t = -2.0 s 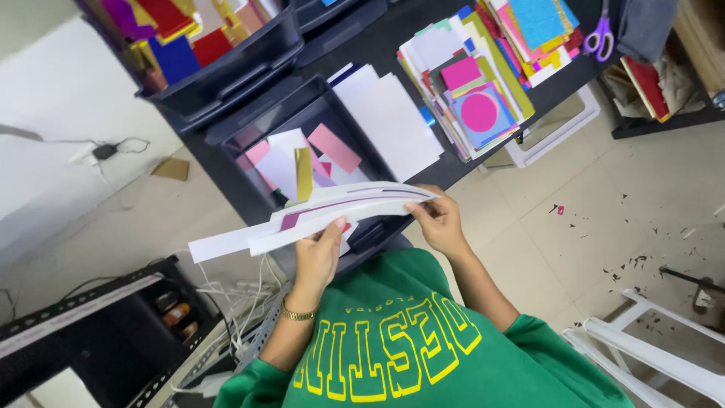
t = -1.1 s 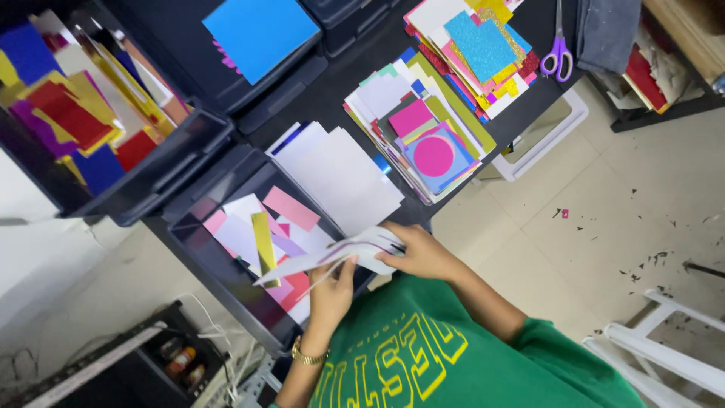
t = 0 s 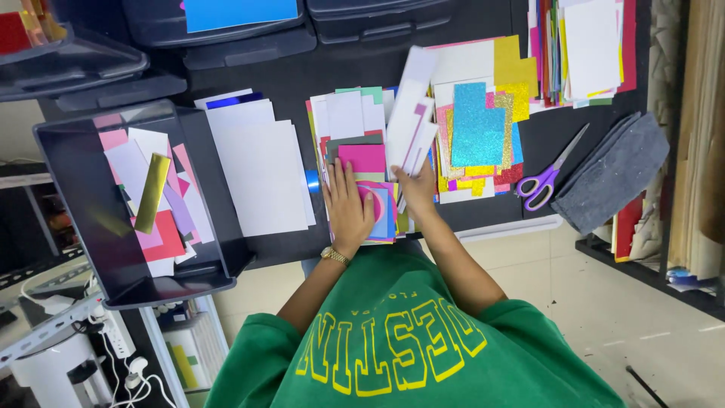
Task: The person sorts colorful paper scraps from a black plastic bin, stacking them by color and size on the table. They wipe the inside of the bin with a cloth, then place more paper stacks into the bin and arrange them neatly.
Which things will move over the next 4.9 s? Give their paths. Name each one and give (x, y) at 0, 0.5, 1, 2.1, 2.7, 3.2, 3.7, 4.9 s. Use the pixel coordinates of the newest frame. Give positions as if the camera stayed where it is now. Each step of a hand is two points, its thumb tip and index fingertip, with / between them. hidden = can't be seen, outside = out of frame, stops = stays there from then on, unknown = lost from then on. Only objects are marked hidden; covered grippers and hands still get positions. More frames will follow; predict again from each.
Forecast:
gold foil strip: (152, 194) (152, 194) (152, 194) (137, 197) (158, 196) outside hidden hidden
bunch of white, lavender and gray paper scraps: (130, 168) (130, 168) (130, 168) (130, 168) (130, 168) (130, 168) (130, 168) (105, 181)
left hand: (371, 194)/(350, 164) (361, 194)/(345, 164) (364, 191)/(347, 162) (160, 221)/(129, 198) (170, 226)/(159, 210) (10, 226)/outside outside (92, 266)/(68, 234)
right hand: (392, 167)/(410, 149) (377, 197)/(373, 171) (384, 184)/(381, 181) (168, 237)/(165, 215) (163, 209)/(179, 189) (160, 207)/(154, 198) (203, 222)/(200, 220) (106, 220)/(98, 181)

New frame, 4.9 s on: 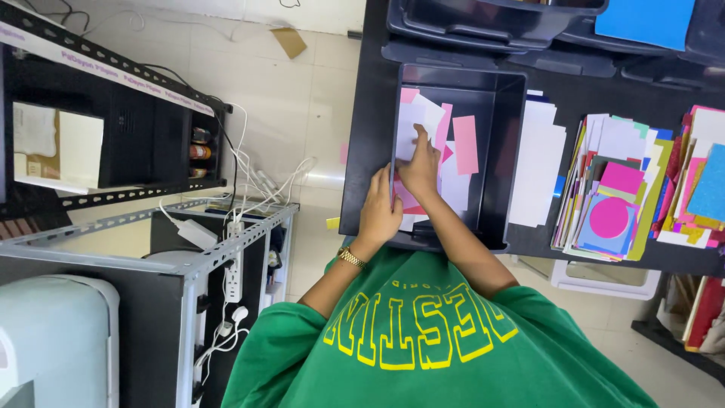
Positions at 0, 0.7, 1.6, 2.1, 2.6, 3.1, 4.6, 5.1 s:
bunch of white, lavender and gray paper scraps: (415, 127) (417, 127) (465, 164) (428, 208) (417, 199) (430, 217) (388, 199) (387, 212)
red paper with small pink square: (409, 199) (409, 199) (409, 199) (409, 199) (409, 199) (409, 199) (408, 235) (396, 260)
left hand: (398, 199)/(391, 163) (398, 199)/(390, 165) (447, 221)/(448, 179) (426, 237)/(435, 214) (422, 216)/(421, 204) (427, 241)/(429, 216) (387, 230)/(387, 214) (387, 260)/(382, 232)
right hand: (397, 162)/(417, 125) (403, 156)/(427, 133) (488, 174)/(487, 163) (539, 173)/(531, 174) (423, 237)/(443, 216) (436, 218)/(438, 194) (414, 245)/(420, 208) (412, 134)/(430, 103)

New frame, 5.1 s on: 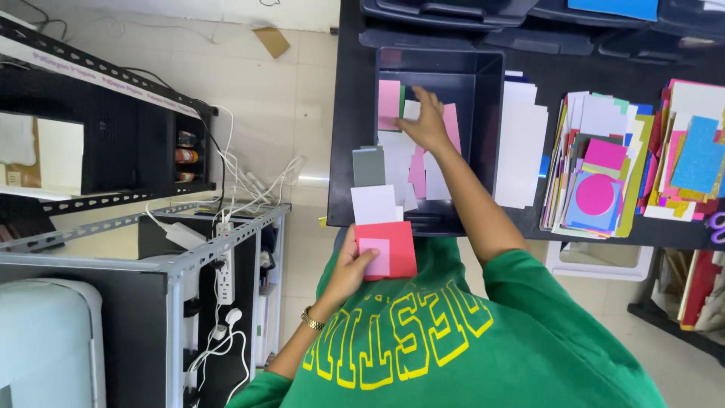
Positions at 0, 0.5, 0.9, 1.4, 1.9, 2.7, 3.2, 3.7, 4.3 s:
bunch of white, lavender and gray paper scraps: (373, 202) (351, 203) (342, 183) (348, 200) (343, 203) (359, 191) (363, 187) (388, 199) (338, 198)
red paper with small pink square: (385, 250) (368, 248) (367, 225) (384, 237) (385, 239) hidden hidden (405, 247) (375, 231)
pink and green paper rectangles: (390, 105) (389, 93) (386, 169) (362, 245) (360, 247) (361, 243) hidden hidden hidden
salmon pink paper strip: (451, 127) (451, 127) (451, 127) (451, 127) (439, 132) (398, 214) (372, 222) (372, 242) (339, 234)
left hand: (375, 250)/(369, 222) (362, 250)/(353, 224) (356, 225)/(348, 203) (361, 244)/(351, 223) (361, 249)/(345, 220) (367, 242)/(362, 215) (378, 233)/(372, 213) (382, 254)/(378, 219) (353, 249)/(332, 216)
right hand: (394, 123)/(411, 91) (389, 109)/(400, 88) (398, 182)/(410, 167) (402, 201)/(405, 195) (433, 144)/(461, 100) (400, 222)/(407, 187) (387, 239)/(391, 195) (440, 171)/(449, 122) (439, 180)/(442, 157)

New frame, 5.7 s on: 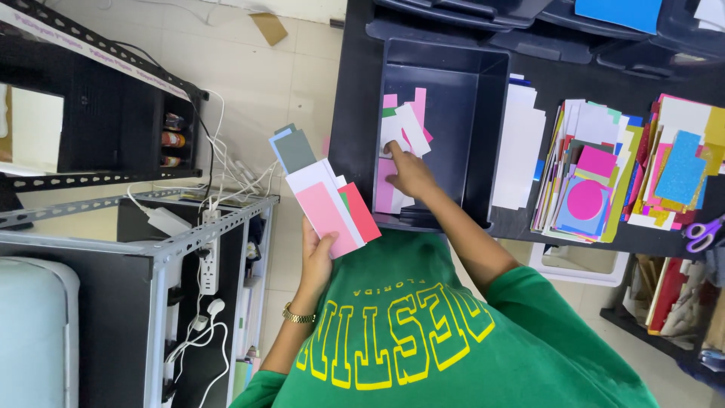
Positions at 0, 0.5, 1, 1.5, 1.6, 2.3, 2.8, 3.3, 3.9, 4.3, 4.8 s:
bunch of white, lavender and gray paper scraps: (312, 181) (299, 171) (304, 177) (308, 173) (309, 165) (478, 187) (543, 301) (572, 364) (550, 307) (475, 230) (479, 179)
red paper with small pink square: (358, 213) (349, 201) (358, 197) (363, 193) (364, 189) (474, 261) (554, 364) (567, 364) (582, 363) (511, 272) (525, 222)
salmon pink paper strip: (326, 219) (316, 209) (328, 210) (333, 207) (333, 202) (462, 207) hidden hidden hidden hidden hidden
bright pink paper rectangle: (386, 185) (407, 157) (398, 166) (398, 147) (413, 131) (518, 225) (540, 326) (564, 395) (544, 339) (472, 262) (480, 214)
left hand: (336, 234)/(318, 206) (328, 225)/(309, 198) (342, 222)/(320, 200) (345, 220)/(321, 198) (344, 215)/(318, 190) (456, 220)/(471, 194) (532, 329)/(548, 306) outside/(603, 400) (572, 351)/(575, 329) (500, 265)/(490, 241) (509, 220)/(502, 194)
right hand: (390, 182)/(387, 155) (413, 140)/(405, 132) (396, 156)/(386, 141) (403, 135)/(396, 117) (423, 120)/(417, 107) (546, 224)/(550, 201) (580, 344)/(632, 319) outside/(617, 397) (553, 390)/(553, 394) (490, 315)/(499, 294) (511, 240)/(508, 243)

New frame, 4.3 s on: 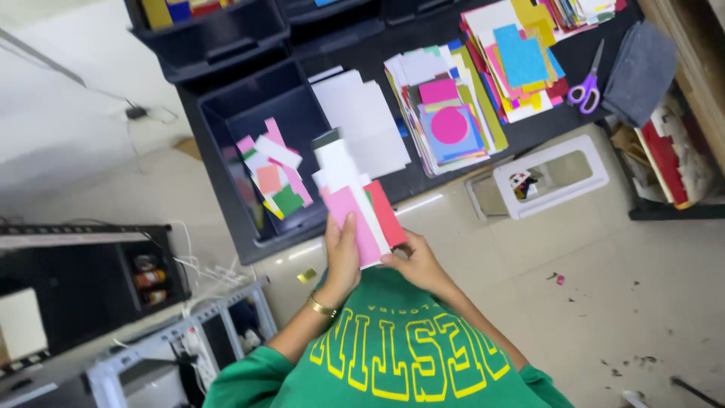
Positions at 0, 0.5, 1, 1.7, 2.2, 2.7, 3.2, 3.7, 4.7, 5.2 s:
bunch of white, lavender and gray paper scraps: (351, 198) (334, 156) (440, 126) (440, 111) stops
red paper with small pink square: (384, 214) (376, 167) (472, 127) (461, 122) stops
bright pink paper rectangle: (353, 226) (343, 184) (442, 144) (440, 126) stops
small white paper strip: (279, 152) (279, 152) (279, 152) (279, 152) (279, 152) (286, 169) (289, 192) (295, 183) (307, 168) (307, 168)
small peach paper square: (268, 179) (268, 179) (268, 179) (268, 179) (268, 179) (268, 179) (268, 179) (268, 179) (272, 208) (273, 224)
white paper card: hidden hidden hidden hidden hidden hidden (211, 172) (211, 172) (233, 179) (250, 223)
left hand: (356, 212)/(346, 198) (350, 172)/(338, 156) (448, 130)/(435, 115) (444, 115)/(424, 95) (376, 113)/(359, 103) (290, 185)/(272, 148) (290, 209)/(281, 162) (232, 203)/(209, 168) (233, 185)/(243, 157) (274, 208)/(289, 212)
right hand: (377, 259)/(381, 238) (365, 188)/(365, 191) (458, 140)/(460, 149) (478, 149)/(475, 152) (468, 114)/(464, 120) (353, 153)/(352, 159) (317, 186)/(315, 173) (281, 183)/(284, 168) (270, 177)/(267, 169) (262, 222)/(252, 183)

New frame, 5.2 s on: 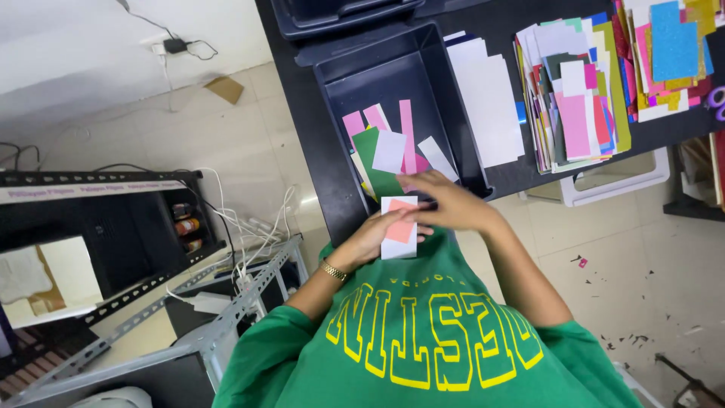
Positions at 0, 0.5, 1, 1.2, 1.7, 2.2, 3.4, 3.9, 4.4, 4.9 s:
small peach paper square: (401, 221) (421, 116) stops
white paper card: (399, 228) (375, 215) (322, 191) (350, 183) (385, 212) (343, 205) hidden hidden hidden hidden
small pale lavender paper card: (389, 152) (389, 152) (392, 153) (401, 179) (385, 219) (346, 212) hidden hidden hidden hidden
green paper strip: (375, 165) (375, 165) (375, 165) (375, 165) (375, 165) (382, 170) (345, 190) (300, 166) (357, 162) (345, 167)
small cream paper rectangle: hidden hidden (363, 163) (363, 163) (363, 163) (363, 163) (363, 163) (368, 174) (387, 186) (355, 200)
left hand: (412, 208)/(420, 211) (372, 197)/(398, 192) (293, 174)/(330, 166) (331, 169)/(364, 168) (390, 209)/(411, 211) (353, 216)/(364, 193) (372, 231)/(384, 209) (314, 186)/(330, 165) (367, 177)/(372, 181) (359, 191)/(375, 192)
right hand: (408, 227)/(397, 180) (414, 135)/(421, 96) (399, 152)/(401, 142) (409, 176)/(405, 160) (406, 159)/(402, 135) (382, 156)/(376, 135) (371, 146)/(367, 121) (372, 179)/(367, 158) (386, 205)/(384, 183) (401, 152)/(404, 128)

